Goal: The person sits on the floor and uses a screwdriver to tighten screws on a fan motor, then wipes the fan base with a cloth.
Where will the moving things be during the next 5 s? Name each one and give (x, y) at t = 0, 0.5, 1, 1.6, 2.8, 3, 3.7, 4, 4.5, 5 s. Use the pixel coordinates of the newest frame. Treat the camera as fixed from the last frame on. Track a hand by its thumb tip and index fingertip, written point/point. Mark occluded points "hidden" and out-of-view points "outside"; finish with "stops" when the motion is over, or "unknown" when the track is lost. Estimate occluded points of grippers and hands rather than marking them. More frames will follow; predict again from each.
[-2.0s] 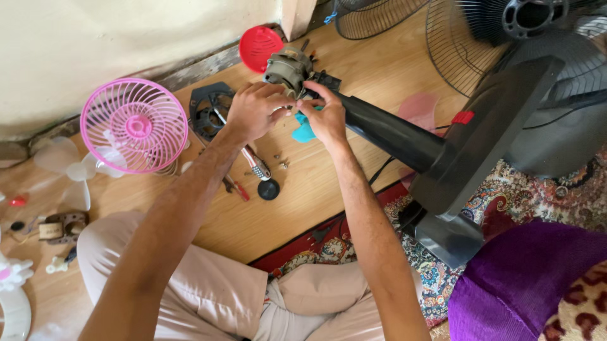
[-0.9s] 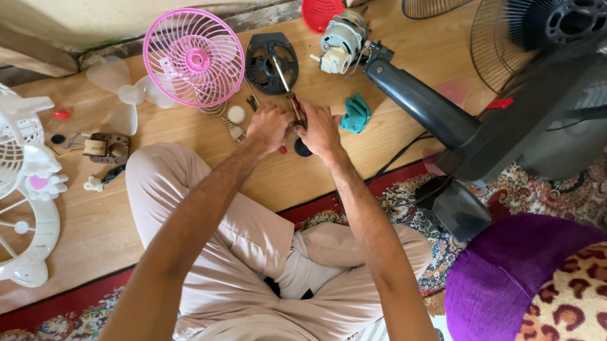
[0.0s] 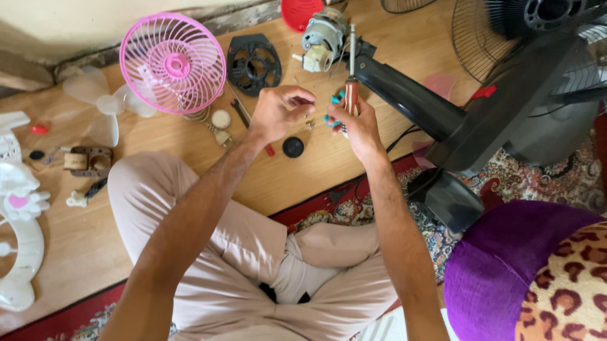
black table fan with exposed motor: (450, 125) (450, 125) (450, 125) (450, 125) (450, 125) (450, 125) (459, 126) (461, 120) (469, 118) (469, 114)
screwdriver with red and white patterned handle: (351, 87) (375, 73) (378, 68) (371, 58) (369, 54) (364, 52) (361, 50) (359, 50) (363, 51) (359, 49)
small metal screw: (312, 103) (340, 90) hidden hidden (335, 70) (337, 67) hidden hidden hidden hidden
left hand: (311, 108)/(312, 100) (340, 92)/(341, 88) (330, 82)/(333, 80) (334, 73)/(339, 75) (331, 69)/(330, 72) (337, 70)/(334, 71) (336, 72)/(336, 51) (338, 67)/(337, 45) stops
right hand: (331, 107)/(335, 106) (343, 92)/(354, 90) (355, 79)/(365, 80) (349, 67)/(357, 69) (347, 63)/(355, 68) (345, 63)/(351, 65) (344, 61)/(349, 58) (348, 61)/(353, 58) (352, 61)/(356, 59) (352, 60)/(359, 62)

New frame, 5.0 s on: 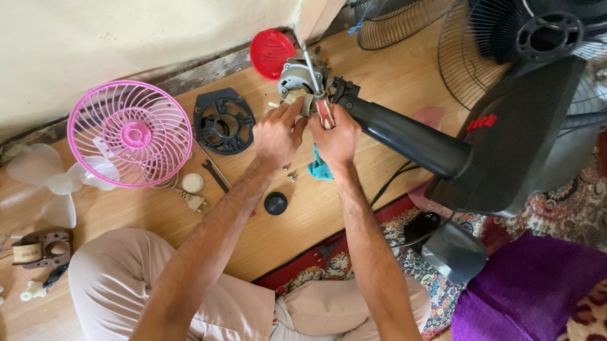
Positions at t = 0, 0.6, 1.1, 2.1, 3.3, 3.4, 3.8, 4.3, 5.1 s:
black table fan with exposed motor: (453, 159) (453, 160) (454, 159) (443, 170) stops
screwdriver with red and white patterned handle: (322, 103) (321, 105) (328, 104) (304, 146) (306, 151) stops
left hand: (306, 120)/(302, 98) (305, 118)/(300, 96) (307, 118)/(303, 95) (294, 147)/(296, 150) (273, 130)/(279, 128) (276, 127)/(284, 126) (280, 131)/(279, 128) (280, 132)/(277, 123) (304, 125)/(305, 100)
right hand: (316, 114)/(324, 115) (314, 113)/(321, 114) (317, 116)/(319, 111) (301, 156)/(305, 151) (318, 121)/(312, 117) (318, 116)/(310, 114) (318, 126)/(314, 121) (291, 130)/(299, 125) (323, 118)/(318, 115)

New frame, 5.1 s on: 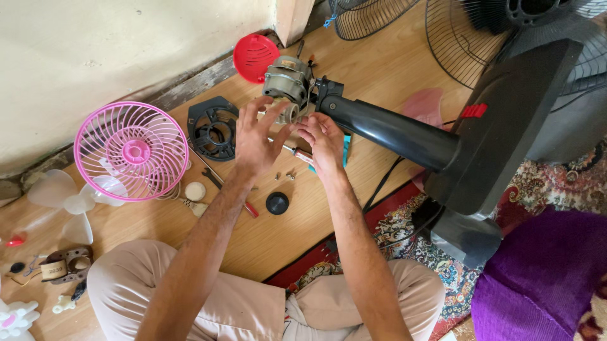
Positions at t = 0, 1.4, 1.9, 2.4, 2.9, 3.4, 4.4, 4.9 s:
black table fan with exposed motor: (441, 153) (463, 117) (461, 124) (467, 128) (473, 116) stops
small metal screw: hidden hidden hidden hidden (315, 84) (318, 82) (319, 70) (327, 66)
left hand: (290, 129)/(285, 104) (305, 131)/(308, 89) (300, 119)/(304, 89) (304, 106)/(311, 76) (309, 94)/(318, 76) (313, 90)/(319, 72) (316, 91)/(320, 61) (315, 83)/(322, 66)
right hand: (312, 118)/(307, 117) (313, 96)/(311, 85) (313, 103)/(309, 95) (313, 94)/(311, 83) (316, 88)/(320, 78) (322, 87)/(325, 73) (322, 77)/(323, 63) (332, 68)/(338, 60)

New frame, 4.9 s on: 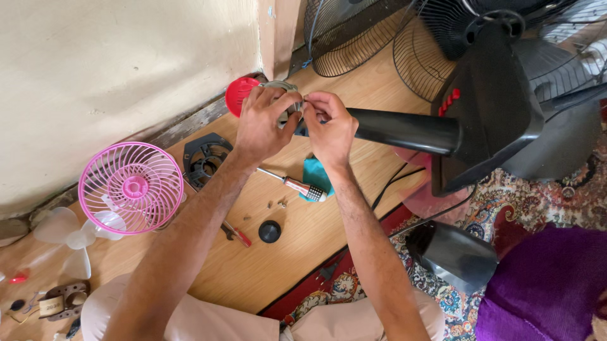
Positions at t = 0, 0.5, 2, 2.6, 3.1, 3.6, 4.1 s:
left hand: (293, 116)/(297, 101) (299, 109)/(301, 99) (300, 109)/(290, 84) (300, 111)/(291, 86) (301, 112)/(293, 88) (299, 113)/(289, 89) (299, 127)/(290, 103)
right hand: (308, 102)/(312, 95) (307, 107)/(314, 95) (302, 100)/(298, 97) (302, 99)/(297, 95) (299, 99)/(295, 94) (302, 102)/(295, 99) (306, 107)/(300, 107)

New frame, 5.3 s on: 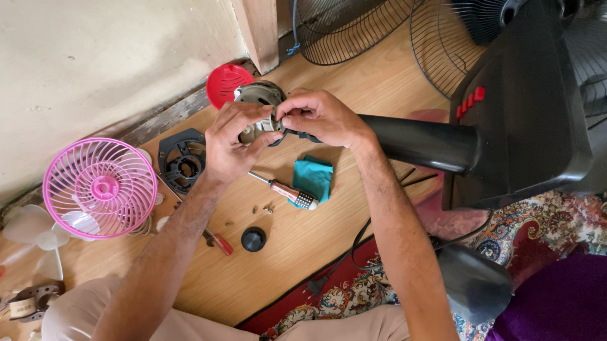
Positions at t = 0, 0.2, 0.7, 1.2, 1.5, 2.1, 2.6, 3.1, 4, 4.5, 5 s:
black table fan with exposed motor: (461, 149) (459, 148) (458, 150) (455, 153) (453, 150) (453, 149) (453, 150) (449, 153) stops
right hand: (284, 123)/(278, 120) (283, 126)/(277, 121) (284, 126)/(278, 121) (285, 119)/(284, 111) (289, 123)/(287, 115) (287, 121)/(286, 110) (284, 123)/(283, 111) (286, 128)/(285, 117) (281, 123)/(283, 114) (281, 118)/(286, 121) (283, 120)/(285, 120)

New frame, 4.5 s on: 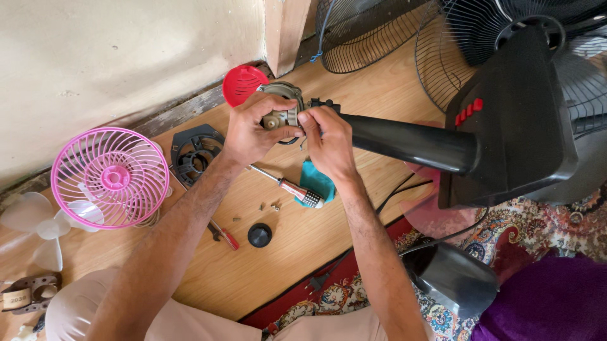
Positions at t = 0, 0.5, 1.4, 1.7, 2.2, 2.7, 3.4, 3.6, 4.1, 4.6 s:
black table fan with exposed motor: (461, 152) (463, 154) (451, 159) (451, 162) (452, 161) (451, 168) (451, 168) (451, 168) (451, 168) (445, 164)
left hand: (300, 135)/(291, 104) (300, 135)/(292, 104) (292, 166)/(288, 141) (289, 166)/(289, 143) (287, 174)/(284, 147) (229, 200)/(226, 155) (210, 195)/(213, 147) (213, 197)/(212, 150) (269, 195)/(266, 170) (286, 180)/(288, 155)
right hand: (302, 115)/(305, 118) (303, 117)/(304, 117) (295, 169)/(296, 166) (294, 170)/(296, 167) (286, 181)/(291, 178) (259, 206)/(261, 197) (241, 227)/(235, 223) (239, 221)/(238, 218) (300, 175)/(299, 168) (304, 167)/(304, 158)

